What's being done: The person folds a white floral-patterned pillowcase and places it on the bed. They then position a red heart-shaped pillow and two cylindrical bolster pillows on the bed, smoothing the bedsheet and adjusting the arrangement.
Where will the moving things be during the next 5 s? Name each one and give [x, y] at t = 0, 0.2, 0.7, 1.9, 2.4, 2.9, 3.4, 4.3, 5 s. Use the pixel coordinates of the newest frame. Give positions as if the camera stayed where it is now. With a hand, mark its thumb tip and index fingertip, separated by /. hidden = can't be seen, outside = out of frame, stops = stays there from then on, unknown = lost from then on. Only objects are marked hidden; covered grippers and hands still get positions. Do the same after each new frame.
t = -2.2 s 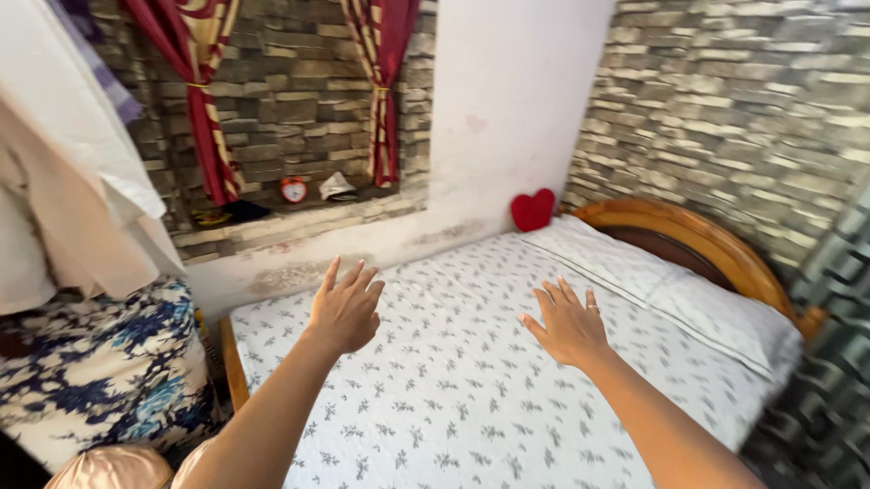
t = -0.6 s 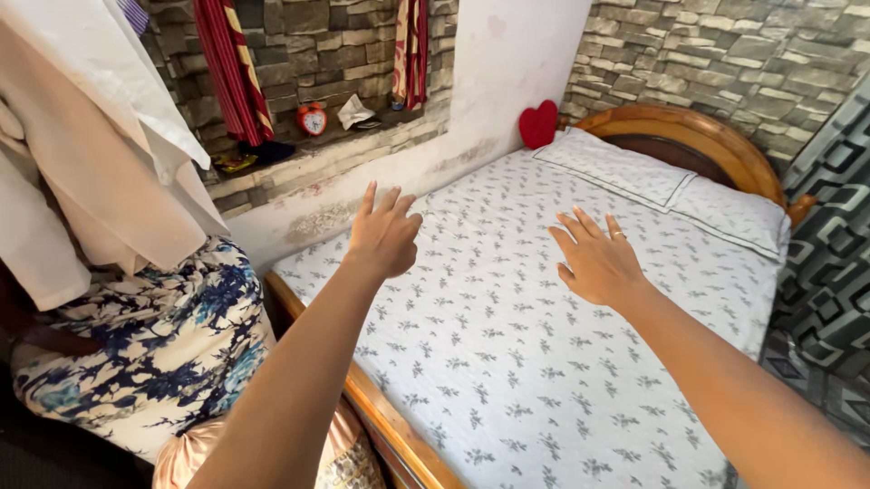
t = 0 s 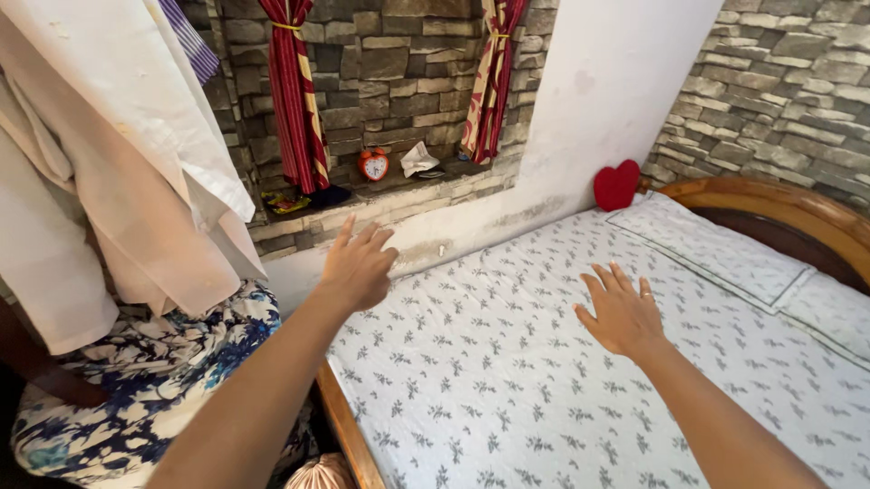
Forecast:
left hand: [378, 273]/[391, 257] [358, 266]/[369, 252] [334, 258]/[348, 240] [343, 315]/[340, 323] [330, 325]/[321, 332] [310, 320]/[306, 327] [335, 328]/[321, 343] [354, 325]/[351, 317] [377, 345]/[359, 324]
right hand: [577, 307]/[586, 275] [554, 292]/[564, 262] [507, 294]/[518, 264] [425, 346]/[428, 335] [420, 359]/[427, 343] [419, 341]/[428, 328] [406, 343]/[414, 328] [399, 352]/[405, 336] [390, 368]/[407, 348]

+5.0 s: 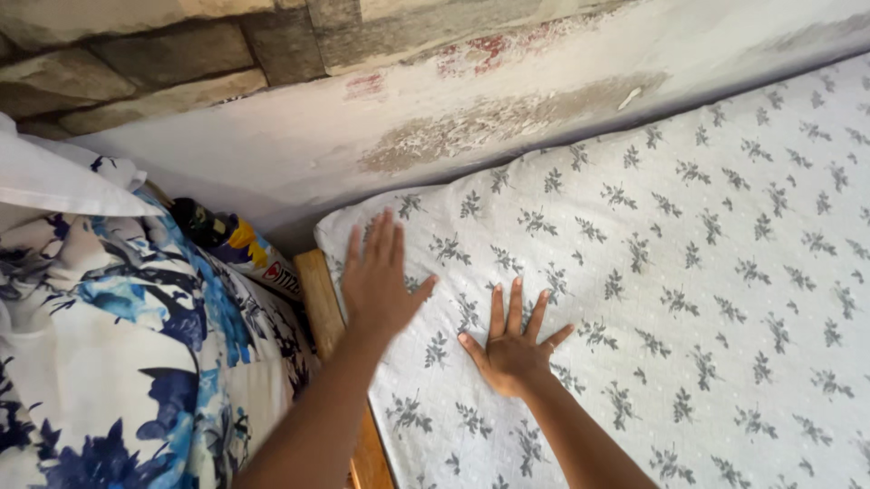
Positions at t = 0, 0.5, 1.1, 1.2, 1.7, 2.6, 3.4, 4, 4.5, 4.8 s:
left hand: [438, 281]/[403, 223] [440, 323]/[420, 269] [381, 360]/[417, 289] [376, 349]/[440, 250] unknown
right hand: [459, 332]/[497, 286] [477, 369]/[497, 322] [541, 397]/[569, 319] [606, 398]/[656, 284] unknown

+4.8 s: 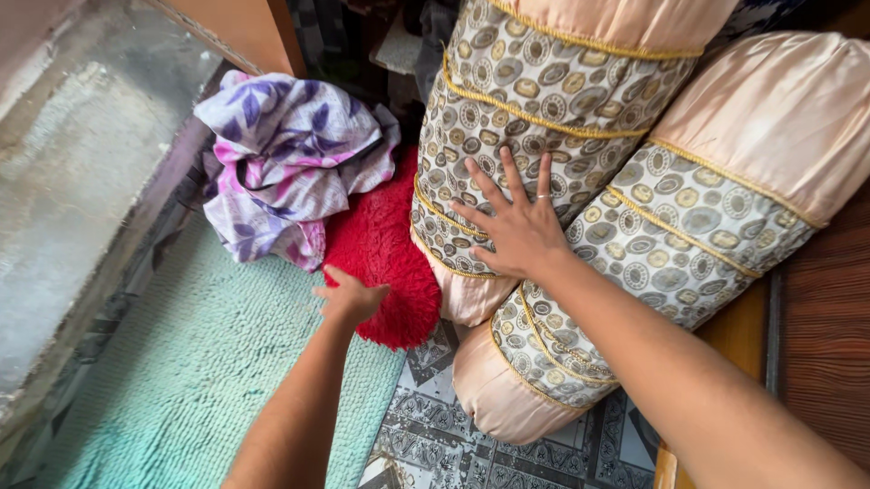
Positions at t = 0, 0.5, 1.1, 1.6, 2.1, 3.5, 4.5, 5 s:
fluffy red heart-shaped pillow: [383, 258] [381, 231] hidden hidden hidden hidden hidden hidden
left hand: [389, 290]/[336, 272] [354, 233]/[342, 240] unknown
right hand: [472, 252]/[453, 204] [508, 257]/[487, 205] unknown

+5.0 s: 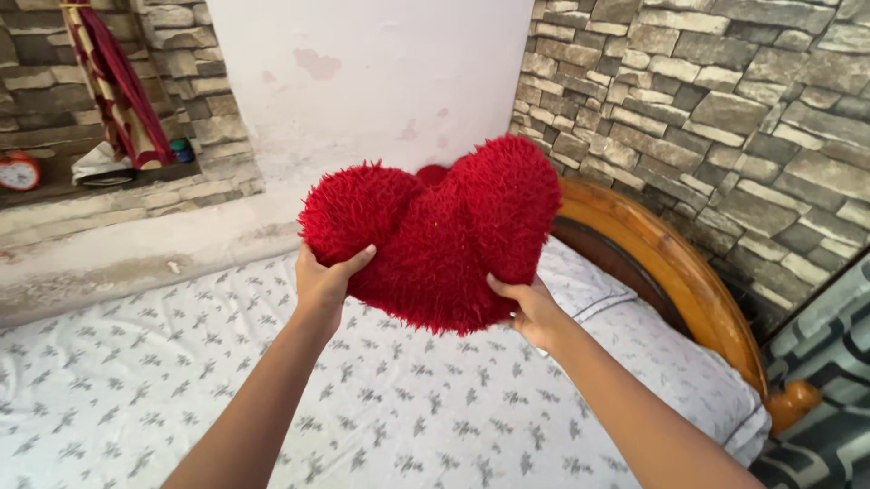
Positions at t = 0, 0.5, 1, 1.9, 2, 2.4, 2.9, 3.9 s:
fluffy red heart-shaped pillow: [435, 244] [496, 267] [498, 248] [451, 185] stops
left hand: [369, 248]/[335, 225] [462, 241]/[447, 237] [467, 226]/[449, 222] [458, 194]/[456, 181] [460, 189]/[460, 174] [439, 172]/[442, 150] [394, 240]/[396, 209] outside
right hand: [489, 283]/[497, 263] [574, 234]/[571, 227] [558, 234]/[558, 230] [517, 182]/[520, 180] [524, 176]/[527, 173] [552, 180]/[560, 165] [521, 190]/[526, 146] [319, 246]/[319, 187]

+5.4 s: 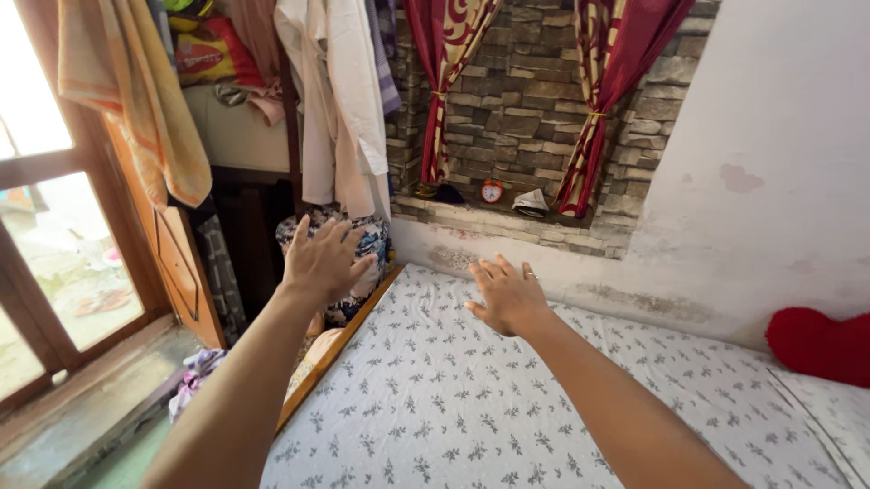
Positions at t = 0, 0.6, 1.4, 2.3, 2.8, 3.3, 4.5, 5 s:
left hand: [377, 258]/[361, 227] [314, 261]/[305, 228] [263, 242]/[258, 212] [236, 231]/[242, 205] [147, 245]/[164, 236] [159, 247]/[179, 219] [228, 221]/[243, 210] [269, 256]/[281, 243]
right hand: [470, 306]/[475, 265] [370, 286]/[383, 249] [323, 260]/[343, 227] [337, 256]/[355, 234] [258, 261]/[286, 239] [242, 236]/[263, 218] [270, 238]/[288, 227] [309, 268]/[322, 257]

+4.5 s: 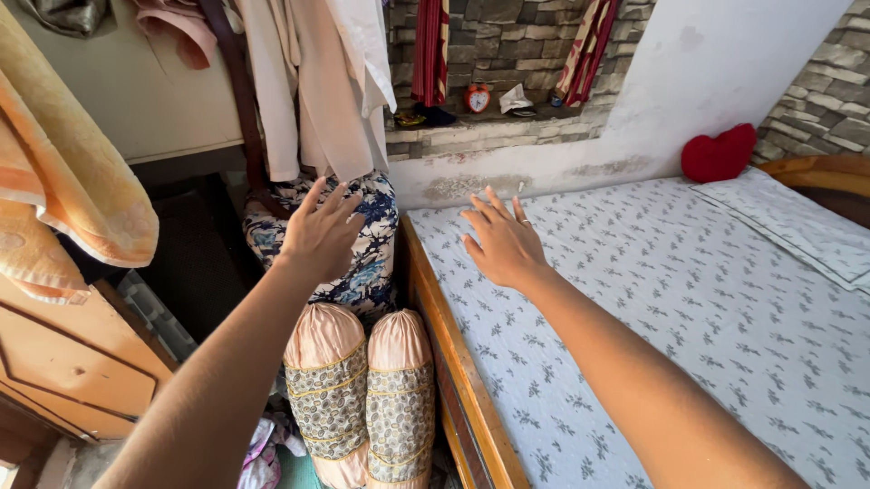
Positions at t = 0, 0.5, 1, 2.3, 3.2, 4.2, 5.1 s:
peach bolster with patterned band: [400, 407] [400, 407] [400, 407] [405, 295] [520, 274] [559, 247] [557, 258]
left hand: [343, 242]/[355, 215] [364, 268]/[367, 243] [396, 338]/[396, 319] [415, 228]/[416, 228] [502, 183]/[515, 174] [570, 194]/[570, 192] [535, 244]/[542, 244]
right hand: [462, 239]/[464, 214] [454, 258]/[453, 239] [446, 359]/[446, 335] [448, 300]/[491, 265] [564, 219]/[604, 155] [673, 201]/[689, 199] [633, 287]/[632, 281]

